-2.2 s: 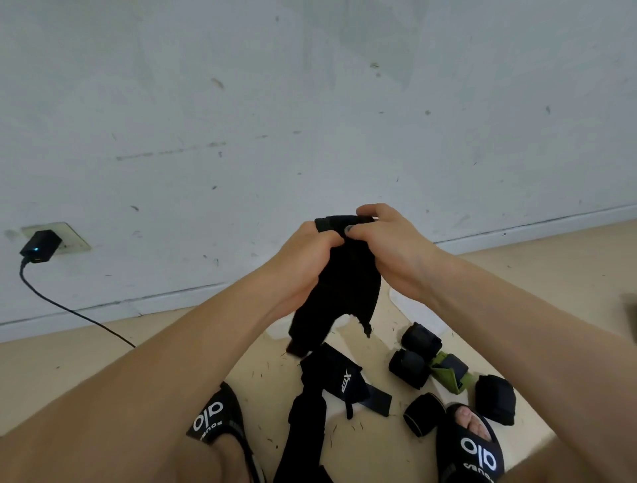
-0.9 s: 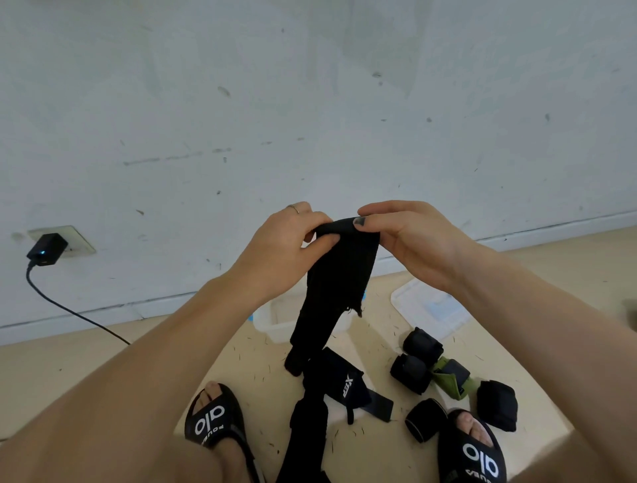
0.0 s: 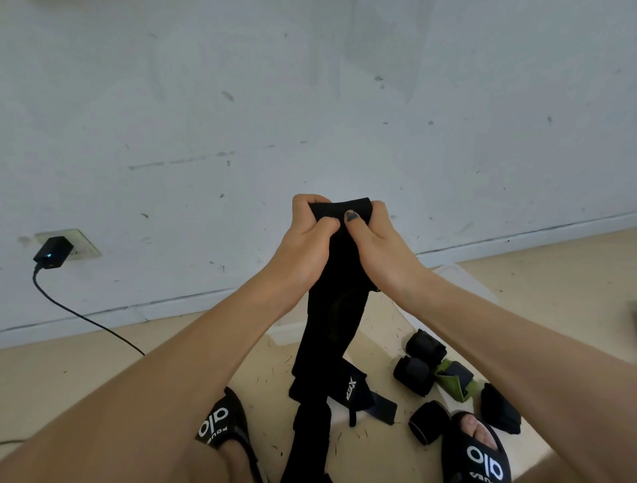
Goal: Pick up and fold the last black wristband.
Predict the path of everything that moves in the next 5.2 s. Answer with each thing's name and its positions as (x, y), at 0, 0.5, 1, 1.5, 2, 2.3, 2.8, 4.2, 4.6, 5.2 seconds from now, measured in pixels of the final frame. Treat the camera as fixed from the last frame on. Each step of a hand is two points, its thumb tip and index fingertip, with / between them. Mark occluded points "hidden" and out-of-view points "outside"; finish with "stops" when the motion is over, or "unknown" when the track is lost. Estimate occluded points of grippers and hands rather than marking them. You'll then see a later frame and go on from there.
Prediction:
black wristband with white label: (338, 284) (341, 273) (339, 278) (345, 277) (350, 283) (351, 282) (346, 276) (346, 278) (345, 273) (346, 269)
left hand: (330, 218)/(330, 203) (328, 211)/(337, 204) (328, 217)/(343, 207) (332, 207)/(339, 206) (334, 218)/(344, 211) (335, 222)/(341, 214) (330, 208)/(342, 208) (329, 203)/(336, 194) (330, 206)/(339, 199) (327, 192)/(332, 208)
right hand: (350, 208)/(347, 216) (352, 215)/(344, 194) (354, 202)/(347, 207) (353, 210)/(349, 208) (358, 211)/(351, 218) (358, 216)/(348, 213) (358, 218)/(351, 208) (354, 207)/(349, 209) (352, 200)/(347, 208) (349, 201)/(345, 204)

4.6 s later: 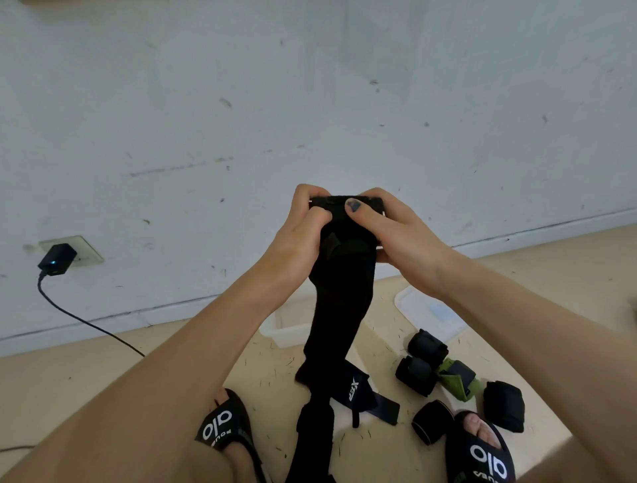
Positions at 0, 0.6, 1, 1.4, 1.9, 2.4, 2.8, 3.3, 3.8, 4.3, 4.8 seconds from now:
black wristband with white label: (343, 274) (344, 270) (343, 273) (342, 266) (339, 270) (341, 264) (347, 259) (344, 274) (334, 262) (332, 265) (330, 267)
left hand: (327, 209)/(335, 202) (324, 195)/(329, 211) (323, 203)/(332, 204) (320, 201)/(326, 206) (325, 197)/(324, 201) (323, 193)/(326, 201) (320, 195)/(332, 209) (317, 200)/(330, 216) (321, 200)/(327, 203) (319, 207)/(329, 199) (313, 200)/(320, 206)
right hand: (349, 202)/(344, 211) (345, 204)/(342, 207) (348, 196)/(343, 211) (343, 199)/(336, 212) (344, 197)/(335, 202) (341, 199)/(339, 200) (342, 197)/(339, 198) (363, 179)/(339, 206) (340, 194)/(330, 211) (341, 194)/(331, 214) (333, 200)/(329, 203)

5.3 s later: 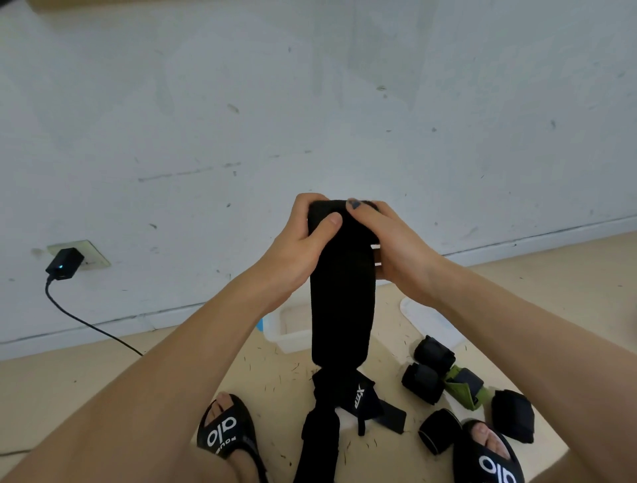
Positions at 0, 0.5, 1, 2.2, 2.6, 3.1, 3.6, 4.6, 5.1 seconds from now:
black wristband with white label: (343, 271) (337, 268) (339, 266) (345, 261) (339, 256) (341, 256) (342, 250) (312, 230) (325, 248)
left hand: (335, 210)/(335, 205) (326, 213)/(332, 200) (330, 210)/(326, 207) (331, 231)/(331, 204) (334, 223)/(332, 209) (328, 221)/(333, 206) (335, 218)/(331, 201) (311, 227)/(303, 207) (314, 223)/(317, 232)
right hand: (348, 202)/(341, 207) (342, 209)/(342, 207) (341, 208)/(337, 216) (348, 209)/(336, 217) (346, 206)/(335, 215) (340, 204)/(330, 220) (337, 210)/(332, 219) (342, 250)/(341, 234) (361, 252)/(343, 257)

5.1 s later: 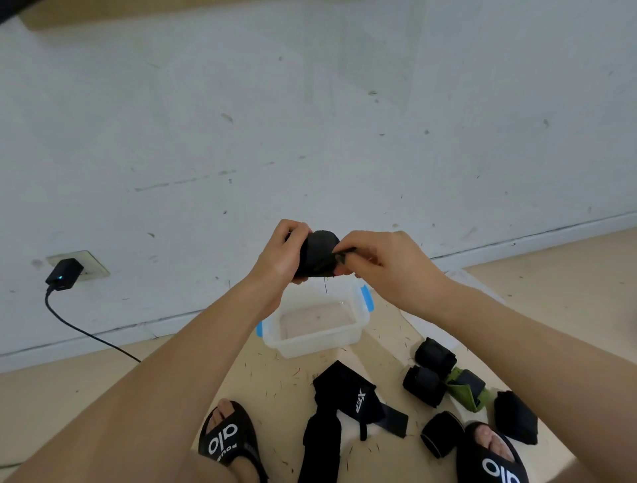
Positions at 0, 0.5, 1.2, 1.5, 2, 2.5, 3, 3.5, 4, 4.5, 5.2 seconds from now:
black wristband with white label: (318, 253) (352, 268) (352, 276) (371, 294) (376, 349) (408, 363) (390, 346) (395, 343) (384, 361) stops
black XTEP wristband: (346, 391) (346, 391) (346, 391) (346, 391) (346, 391) (346, 391) (351, 391) (349, 397) (343, 409) (332, 420) (313, 443)
left hand: (307, 228)/(311, 237) (335, 247)/(350, 259) (348, 249)/(341, 250) (364, 265)/(374, 266) (368, 313)/(378, 319) (378, 346)/(378, 347) (350, 406)/(340, 376) (347, 409)/(339, 371) (332, 407)/(327, 382) (320, 439)/(306, 412) (311, 408)/(313, 381)
right hand: (354, 256)/(335, 262) (355, 235)/(355, 243) (357, 244)/(355, 247) (379, 262)/(373, 261) (385, 327)/(380, 299) (412, 388)/(420, 356) (388, 359)/(399, 340) (378, 361)/(370, 348) (375, 435)/(375, 412) (375, 441)/(372, 431) (297, 389)/(287, 393)

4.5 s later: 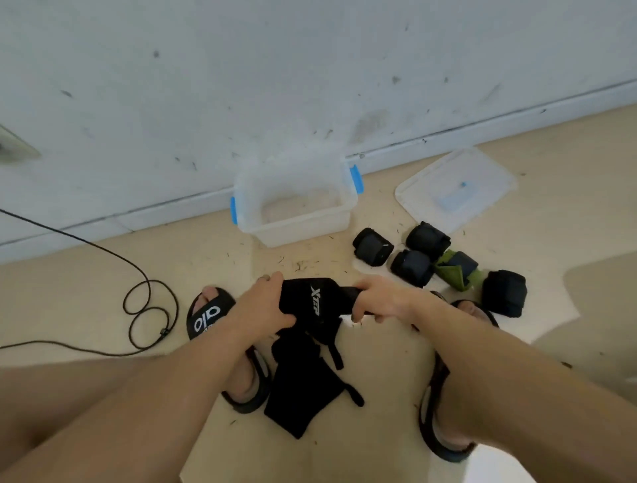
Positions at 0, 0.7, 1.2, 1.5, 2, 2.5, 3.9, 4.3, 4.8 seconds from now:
black XTEP wristband: (313, 302) (261, 346) (211, 309) (230, 294) (227, 278) (155, 259) (261, 242) (251, 219) (250, 214)
black wristband with thumb loop: (302, 386) (302, 386) (302, 386) (302, 386) (304, 385) (286, 390) (360, 250) (328, 218) (339, 226)
left hand: (297, 318)/(282, 294) (267, 285)/(271, 257) (181, 205)/(210, 213) (210, 217)/(231, 226) (202, 214)/(222, 220) (120, 150)/(138, 157) (284, 165)/(276, 162) (294, 161)/(284, 153) (302, 147)/(288, 122)
right hand: (354, 318)/(352, 310) (241, 263)/(231, 268) (312, 345)/(319, 340) (305, 349)/(312, 345) (272, 353)/(284, 344) (273, 326)/(270, 318) (319, 159)/(309, 153) (298, 146)/(285, 139) (296, 130)/(267, 130)

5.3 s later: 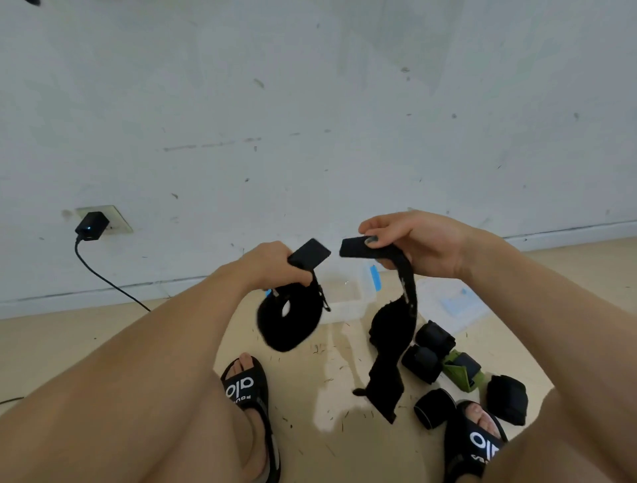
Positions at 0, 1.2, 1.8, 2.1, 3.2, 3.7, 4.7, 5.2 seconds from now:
black XTEP wristband: (287, 321) (297, 290) (318, 282) (319, 290) (309, 278) (346, 274) (284, 314) (270, 291)
black wristband with thumb loop: (393, 324) (364, 325) (381, 296) (377, 296) (339, 288) (325, 300) (326, 387) (343, 386)
left hand: (312, 281)/(296, 279) (304, 208)/(301, 218) (327, 227)/(321, 239) (331, 215)/(321, 211) (331, 195)/(333, 209) (322, 189)/(339, 192) (279, 306)/(291, 284) (259, 278)/(273, 260)
right hand: (367, 248)/(362, 237) (353, 267)/(343, 272) (363, 234)/(365, 243) (367, 213)/(361, 218) (349, 214)/(326, 218) (325, 204)/(314, 208) (324, 405)/(319, 396) (325, 422)/(320, 413)

